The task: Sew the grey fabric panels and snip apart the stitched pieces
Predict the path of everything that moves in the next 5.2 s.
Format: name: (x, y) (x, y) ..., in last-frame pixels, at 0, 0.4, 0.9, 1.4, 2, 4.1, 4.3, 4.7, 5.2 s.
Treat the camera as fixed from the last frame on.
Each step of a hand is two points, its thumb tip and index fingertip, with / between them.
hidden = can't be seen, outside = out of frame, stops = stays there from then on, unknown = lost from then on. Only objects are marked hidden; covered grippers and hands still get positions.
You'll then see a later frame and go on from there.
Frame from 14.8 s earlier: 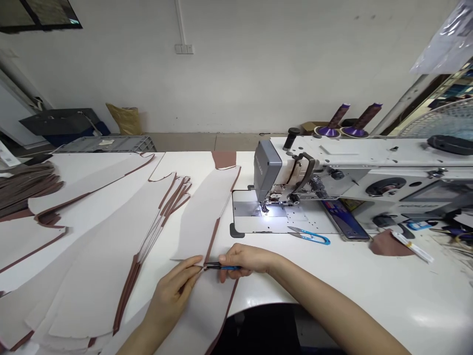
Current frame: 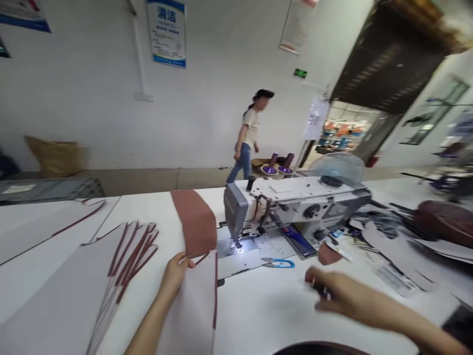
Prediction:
blue thread snips with dark blades: hidden (223, 280) (211, 293) (211, 302) (210, 301) hidden outside outside outside
grey and brown fabric panel: (192, 311) (190, 336) outside outside outside hidden hidden hidden hidden
grey and brown fabric panel: (197, 222) (197, 222) (197, 222) (197, 222) (197, 222) (158, 322) outside outside outside
left hand: (189, 259)/(191, 258) (190, 268)/(190, 266) (195, 296)/(186, 283) (196, 306)/(190, 277) (195, 305)/(200, 302) (174, 264)/(176, 260) (166, 335)/(169, 326) outside outside

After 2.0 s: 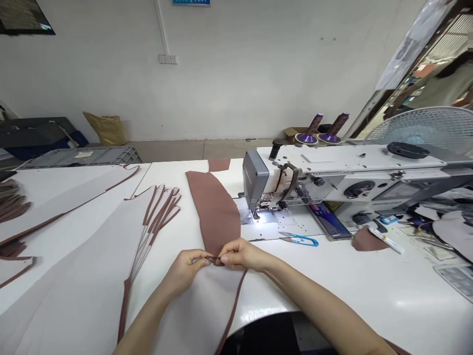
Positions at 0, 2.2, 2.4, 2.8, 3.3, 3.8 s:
blue thread snips with dark blades: (220, 260) hidden (245, 338) (208, 300) (215, 303) (204, 304)
grey and brown fabric panel: (216, 212) (176, 269) (179, 312) outside outside outside
left hand: (207, 259)/(213, 258) (189, 225)/(193, 222) (183, 276)/(187, 270) (185, 317)/(191, 316) (189, 319)/(193, 326) (189, 318)/(190, 326)

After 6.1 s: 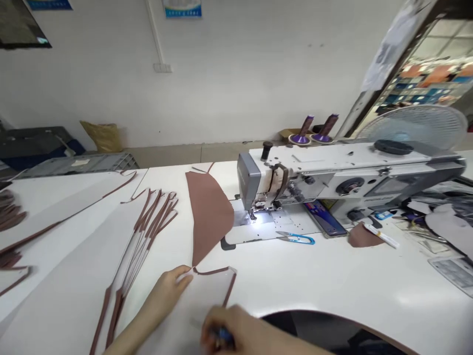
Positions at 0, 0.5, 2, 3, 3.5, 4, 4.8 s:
blue thread snips with dark blades: (222, 336) (207, 297) (209, 307) (203, 228) (207, 287) (220, 336) (210, 303)
grey and brown fabric panel: (194, 316) outside outside hidden hidden hidden hidden
grey and brown fabric panel: (210, 212) (210, 212) (210, 212) (219, 236) (181, 256) (197, 309) outside
left hand: (194, 274)/(196, 275) (186, 310)/(183, 313) (197, 315)/(192, 327) unknown
right hand: outside/(200, 331) (200, 288)/(209, 316) (208, 303)/(216, 315) (214, 233)/(211, 234) (184, 295)/(187, 294) (197, 339)/(197, 319) (208, 299)/(226, 308)

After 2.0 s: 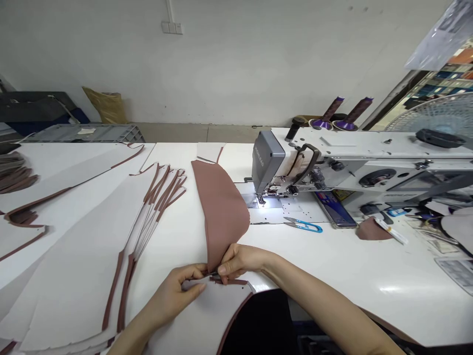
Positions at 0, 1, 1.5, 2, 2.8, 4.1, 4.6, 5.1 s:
blue thread snips with dark blades: (219, 276) (212, 206) (217, 259) (231, 302) (221, 273) (219, 223) (211, 234) hidden
grey and brown fabric panel: (220, 209) (229, 215) (194, 229) (207, 277) (214, 321) hidden (128, 194) (112, 229)
grey and brown fabric panel: (209, 152) (209, 152) (209, 152) (209, 152) (209, 152) (207, 229) (202, 213) (203, 269)
right hand: (218, 273)/(224, 283) (222, 212)/(220, 212) (197, 264)/(197, 263) (210, 302)/(208, 286) (220, 270)/(235, 279) (222, 227)/(223, 226) (211, 243)/(209, 238) (234, 309)/(223, 318)

